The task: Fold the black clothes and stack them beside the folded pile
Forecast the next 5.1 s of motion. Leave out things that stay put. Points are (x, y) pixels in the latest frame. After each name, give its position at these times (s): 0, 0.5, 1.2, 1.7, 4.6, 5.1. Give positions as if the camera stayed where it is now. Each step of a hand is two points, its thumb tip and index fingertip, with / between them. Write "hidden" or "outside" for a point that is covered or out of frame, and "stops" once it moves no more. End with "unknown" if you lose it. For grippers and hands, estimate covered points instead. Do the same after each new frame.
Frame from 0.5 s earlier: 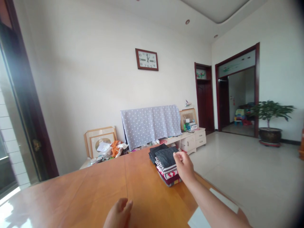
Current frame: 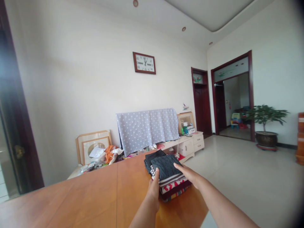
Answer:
stack of folded multicolored clothes: (170, 176) (158, 190) (130, 177) (130, 168) stops
left hand: (158, 170)/(163, 173) (146, 185)/(150, 185) (122, 174)/(125, 176) (122, 164)/(126, 167) (154, 175)/(153, 169) (157, 177)/(152, 168)

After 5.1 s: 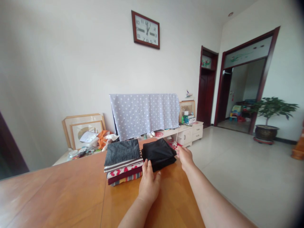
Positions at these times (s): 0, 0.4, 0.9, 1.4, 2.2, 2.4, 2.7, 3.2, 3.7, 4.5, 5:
black garment: (158, 151) (158, 152) (159, 154) (158, 224) hidden hidden hidden hidden hidden hidden hidden
left hand: (158, 173)/(151, 161) (157, 174)/(152, 162) (150, 175)/(152, 175) (143, 209)/(150, 211) unknown

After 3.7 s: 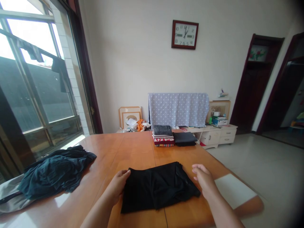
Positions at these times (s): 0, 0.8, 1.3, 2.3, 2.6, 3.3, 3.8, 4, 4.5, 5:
black garment: (158, 187) (151, 190) (152, 186) (153, 187) (152, 190) (154, 190) (153, 191) (153, 191) (141, 183) (131, 197)
left hand: (132, 170)/(131, 172) (125, 186)/(125, 175) (124, 187)/(124, 176) (144, 188)/(140, 174) (136, 190)/(132, 179) (131, 199)/(131, 187) (127, 188)/(124, 177) (135, 180)/(132, 169) (121, 186)/(119, 189) (110, 207)/(107, 209)
right hand: (193, 169)/(192, 167) (174, 182)/(170, 179) (177, 165)/(175, 165) (167, 176)/(170, 166) (173, 176)/(174, 166) (183, 194)/(180, 186) (185, 193)/(183, 184) (178, 201)/(177, 189) (160, 188)/(158, 174) (145, 182)/(143, 179)

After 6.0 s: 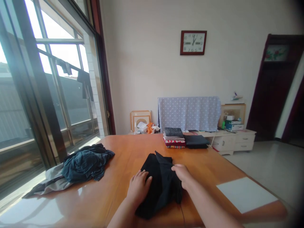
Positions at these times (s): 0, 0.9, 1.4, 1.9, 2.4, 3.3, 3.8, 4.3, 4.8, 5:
black garment: (159, 184) (172, 187) (174, 190) (170, 183) (168, 173) (167, 174) (169, 171) (167, 183) (170, 182) (172, 178)
left hand: (151, 178)/(150, 176) (149, 178)/(141, 179) (141, 189)/(141, 190) (147, 167)/(143, 166) (149, 157)/(147, 159) (154, 151)/(152, 156) (150, 153)/(150, 151) (146, 158)/(145, 158) (143, 191)/(146, 186) (143, 196)/(146, 189)

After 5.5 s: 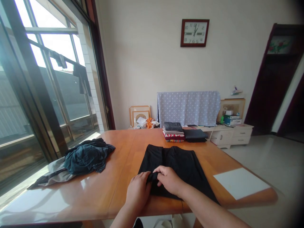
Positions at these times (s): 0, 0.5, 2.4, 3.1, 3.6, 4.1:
black garment: (174, 170) (170, 174) (165, 169) (165, 165) (166, 169) (171, 170)
left hand: (149, 184)/(151, 174) (140, 176)/(143, 169) (143, 174)/(147, 171) (151, 178)/(151, 169) (152, 187)/(150, 168) (186, 187)/(188, 184)
right hand: (158, 176)/(154, 174) (160, 157)/(158, 161) (155, 147)/(157, 142) (149, 148)/(149, 144) (153, 148)/(154, 145) (196, 150)/(197, 153)

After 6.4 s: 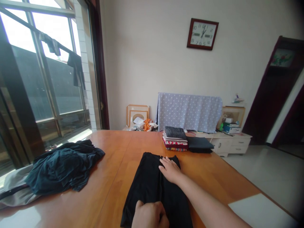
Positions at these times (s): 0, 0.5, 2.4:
black garment: (157, 189) (161, 199) (172, 219)
right hand: (161, 165)/(161, 160) (161, 177)/(160, 166) outside

